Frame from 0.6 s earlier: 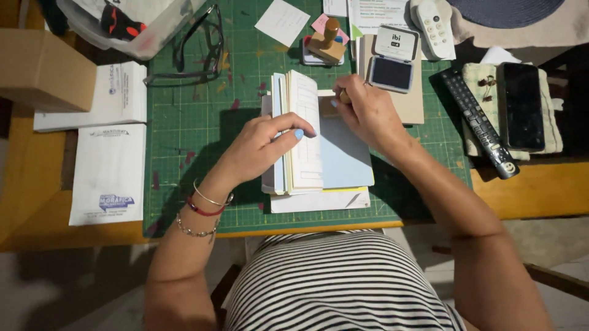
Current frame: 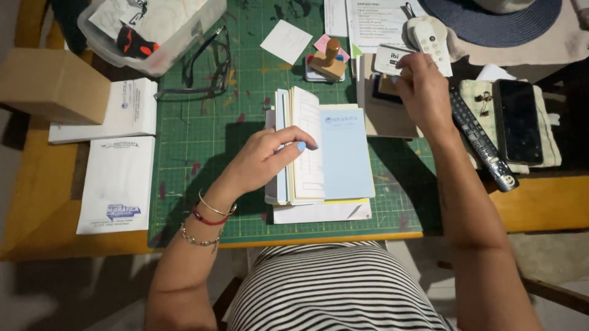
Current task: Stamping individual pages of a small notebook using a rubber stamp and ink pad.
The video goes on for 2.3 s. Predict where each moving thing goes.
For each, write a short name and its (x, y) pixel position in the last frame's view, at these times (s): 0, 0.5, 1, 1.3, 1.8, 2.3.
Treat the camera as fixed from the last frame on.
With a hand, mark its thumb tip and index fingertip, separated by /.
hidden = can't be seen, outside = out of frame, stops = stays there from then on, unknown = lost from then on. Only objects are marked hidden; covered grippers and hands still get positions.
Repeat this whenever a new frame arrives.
left hand: (298, 146)/(315, 149) (300, 146)/(315, 149) (299, 145)/(315, 149) (298, 144)/(314, 147) (297, 144)/(317, 111) (306, 151)/(313, 132)
right hand: (402, 76)/(403, 63) (352, 140)/(356, 106) (346, 138)/(358, 114) (349, 140)/(355, 130) (331, 179)/(316, 142) (328, 178)/(314, 140)

